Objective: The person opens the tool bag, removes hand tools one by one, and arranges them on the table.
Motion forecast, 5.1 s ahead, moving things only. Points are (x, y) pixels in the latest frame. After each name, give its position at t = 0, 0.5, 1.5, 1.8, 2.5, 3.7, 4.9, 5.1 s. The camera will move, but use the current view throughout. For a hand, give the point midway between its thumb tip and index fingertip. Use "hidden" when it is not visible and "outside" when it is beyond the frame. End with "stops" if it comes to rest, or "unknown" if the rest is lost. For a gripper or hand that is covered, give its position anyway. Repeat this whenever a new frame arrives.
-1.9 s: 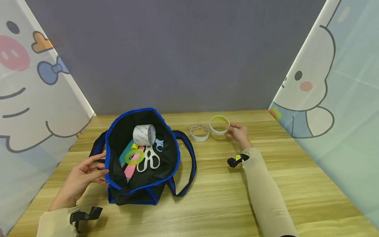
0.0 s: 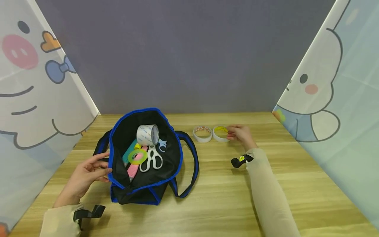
wide clear tape roll: (147, 135) (147, 135) (147, 135) (147, 135) (147, 135) (147, 133) (166, 123) (174, 122)
right hand: (228, 127) (207, 119) (154, 128) (149, 134) (146, 139) (150, 132) (176, 125) (184, 125)

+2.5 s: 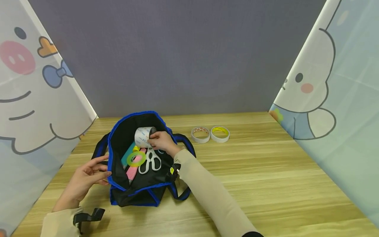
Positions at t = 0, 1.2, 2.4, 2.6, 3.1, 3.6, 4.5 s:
wide clear tape roll: (145, 137) (145, 135) (164, 124) (172, 124) (191, 122) (214, 119) (239, 123)
right hand: (144, 141) (148, 134) (174, 126) (182, 126) (203, 125) (225, 123) (250, 129)

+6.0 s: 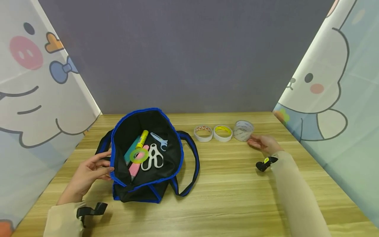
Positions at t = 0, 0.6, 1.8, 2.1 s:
right hand: (254, 137) (253, 128) (190, 121) (170, 120)

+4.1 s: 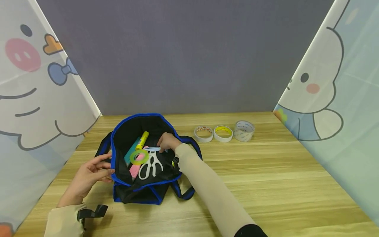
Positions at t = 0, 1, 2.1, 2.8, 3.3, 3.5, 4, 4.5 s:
small light blue scissors: (157, 149) (157, 139) (163, 132) (181, 129) (200, 129) (209, 131) (232, 132) (249, 131)
right hand: (155, 151) (151, 140) (158, 129) (176, 126) (197, 125) (206, 127) (232, 128) (250, 127)

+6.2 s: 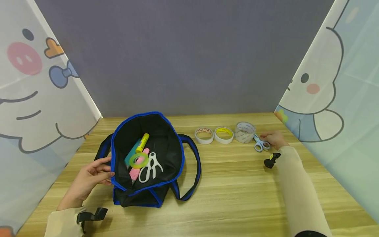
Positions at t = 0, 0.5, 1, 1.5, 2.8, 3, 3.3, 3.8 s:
right hand: (264, 138) (266, 141) (267, 141) (260, 129) (188, 125) (177, 129) (161, 135) (150, 151)

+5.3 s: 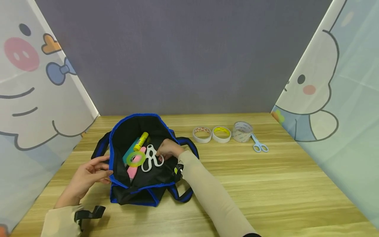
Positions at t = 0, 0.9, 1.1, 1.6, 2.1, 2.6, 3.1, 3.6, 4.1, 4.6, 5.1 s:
large white scissors: (152, 153) (156, 152) (156, 152) (159, 147) (172, 139) (192, 133) (216, 128) (239, 126) (256, 128) (267, 132) (274, 136)
right hand: (154, 159) (157, 152) (157, 152) (164, 148) (179, 141) (201, 137) (227, 133) (251, 131) (268, 134) (280, 138) (284, 142)

